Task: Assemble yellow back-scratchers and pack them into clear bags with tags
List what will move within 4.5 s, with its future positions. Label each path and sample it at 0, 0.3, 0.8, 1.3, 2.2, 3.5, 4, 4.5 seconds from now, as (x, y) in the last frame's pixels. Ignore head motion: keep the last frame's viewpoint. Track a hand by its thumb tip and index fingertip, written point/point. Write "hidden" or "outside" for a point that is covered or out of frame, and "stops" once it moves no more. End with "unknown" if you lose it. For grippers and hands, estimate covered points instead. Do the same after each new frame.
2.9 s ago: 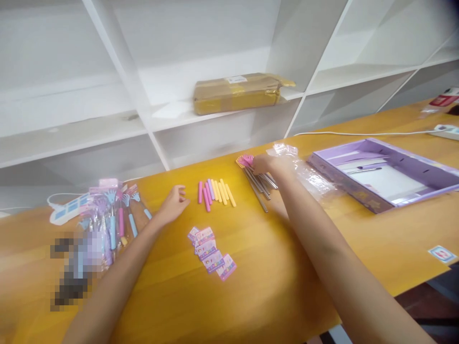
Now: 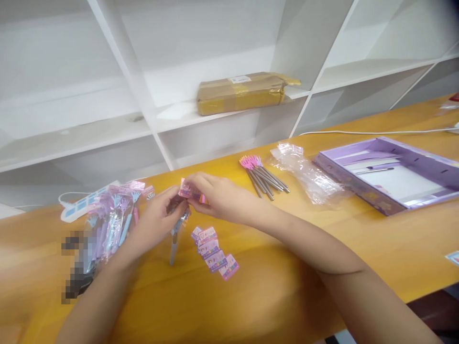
blue hand-shaped back-scratcher: (178, 232) (181, 229) (175, 230) (175, 232) (165, 224) (184, 203) (181, 202) (191, 201)
blue handle grip: (174, 251) (176, 249) (175, 248) (175, 251) (174, 242) (176, 235) (166, 235) hidden
clear plastic bag: (179, 222) (180, 219) (180, 219) (182, 220) (172, 196) (294, 114) hidden hidden
pink and purple paper tag: (189, 191) (188, 189) (186, 192) (192, 194) (209, 228) (209, 235) (209, 235) hidden
left hand: (188, 201)/(196, 198) (189, 200)/(196, 194) (190, 201)/(196, 199) (193, 204)/(199, 201) (176, 194)/(177, 190) (190, 201)/(197, 201) (187, 209)/(193, 199) unknown
right hand: (191, 202)/(187, 189) (191, 198)/(184, 189) (194, 197)/(180, 192) (196, 187)/(184, 176) (200, 227)/(200, 213) (302, 100)/(300, 102) unknown

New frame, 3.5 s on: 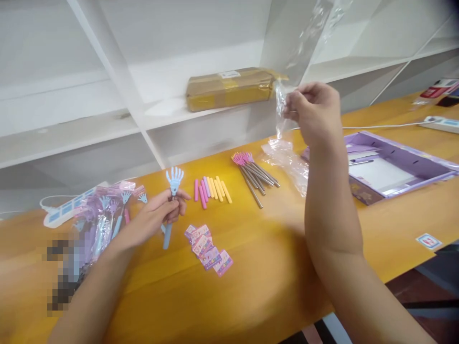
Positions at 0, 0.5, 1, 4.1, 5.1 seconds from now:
blue hand-shaped back-scratcher: (171, 204) (169, 203) (178, 200) (255, 171) hidden
blue hand-shaped back-scratcher: (143, 199) (143, 199) (143, 199) hidden (162, 221)
blue handle grip: (167, 236) (157, 237) hidden (201, 209) (201, 209)

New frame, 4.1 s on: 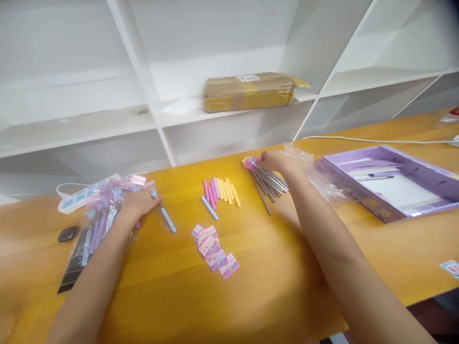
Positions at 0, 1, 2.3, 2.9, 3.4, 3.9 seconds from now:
blue hand-shaped back-scratcher: hidden (179, 216) (158, 217) (206, 193) (214, 194) (209, 187)
blue handle grip: hidden (146, 251) (137, 251) (188, 211) (190, 208) (192, 202)
clear plastic bag: hidden (189, 203) (176, 183) (233, 153) (436, 37) (315, 157)
pink and purple paper tag: hidden (212, 180) (218, 271) stops
right hand: (259, 163)/(264, 164) (210, 185)/(206, 167) unknown

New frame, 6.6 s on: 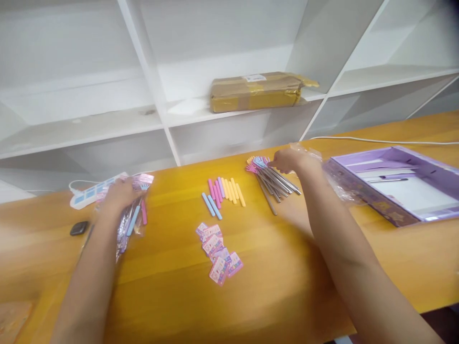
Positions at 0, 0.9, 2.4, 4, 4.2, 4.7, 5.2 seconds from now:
blue hand-shaped back-scratcher: (136, 212) (180, 235) (180, 230) (227, 190) (217, 187) (226, 208) (246, 189)
blue handle grip: (133, 222) (158, 261) (161, 258) (208, 208) (200, 204) (195, 213) (180, 205)
clear plastic bag: (136, 208) (185, 224) (189, 214) (314, 164) hidden hidden hidden
pink and purple paper tag: (145, 179) (211, 197) hidden hidden (204, 229) stops
left hand: (146, 189)/(135, 188) (202, 224)/(209, 197) (200, 214)/(203, 218) (211, 214)/(214, 219) (208, 209)/(208, 212) (191, 207)/(198, 213) (184, 208)/(186, 215)

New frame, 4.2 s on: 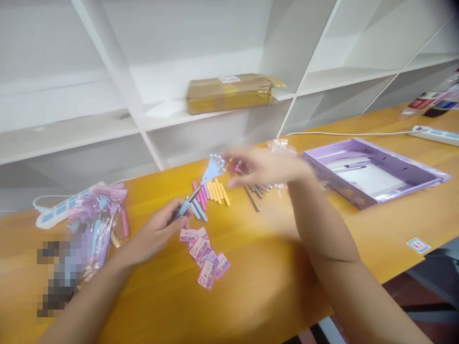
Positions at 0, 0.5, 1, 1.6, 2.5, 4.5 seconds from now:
blue hand-shaped back-scratcher: (196, 192) (209, 212) (229, 191) (235, 199) (271, 175) (259, 178)
blue handle grip: (182, 210) (180, 219) (163, 212) (170, 213) (179, 213) (186, 215)
left hand: (188, 216)/(190, 218) (173, 214)/(181, 219) (165, 216)/(168, 223) (181, 224)/(188, 230) (175, 212)/(174, 222) (124, 203)/(113, 197)
right hand: (229, 180)/(219, 164) (187, 207)/(165, 209) (222, 182)/(200, 202) (177, 214)/(159, 211) (211, 180)/(207, 206) (251, 169)/(262, 169)

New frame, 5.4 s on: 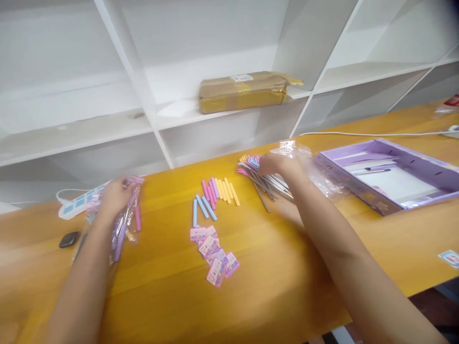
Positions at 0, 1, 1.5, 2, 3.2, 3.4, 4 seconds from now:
purple hand-shaped back-scratcher: (123, 227) (171, 219) (176, 219) (162, 213) (219, 193) (217, 190) (197, 196)
clear plastic bag: (125, 222) (177, 217) (179, 216) (168, 204) (322, 82) (348, 108) (317, 164)
pink and purple paper tag: (135, 181) (191, 208) (188, 206) (211, 231) stops
left hand: (134, 184)/(130, 184) (197, 218)/(187, 223) (198, 218)/(188, 216) (180, 202)/(172, 199) (200, 215)/(202, 226) (198, 206)/(194, 221) (192, 205)/(182, 212)
right hand: (259, 175)/(264, 171) (197, 206)/(197, 205) (198, 208)/(201, 209) (198, 205)/(207, 204) (343, 84)/(335, 92) (353, 103)/(347, 105) (231, 180)/(235, 174)

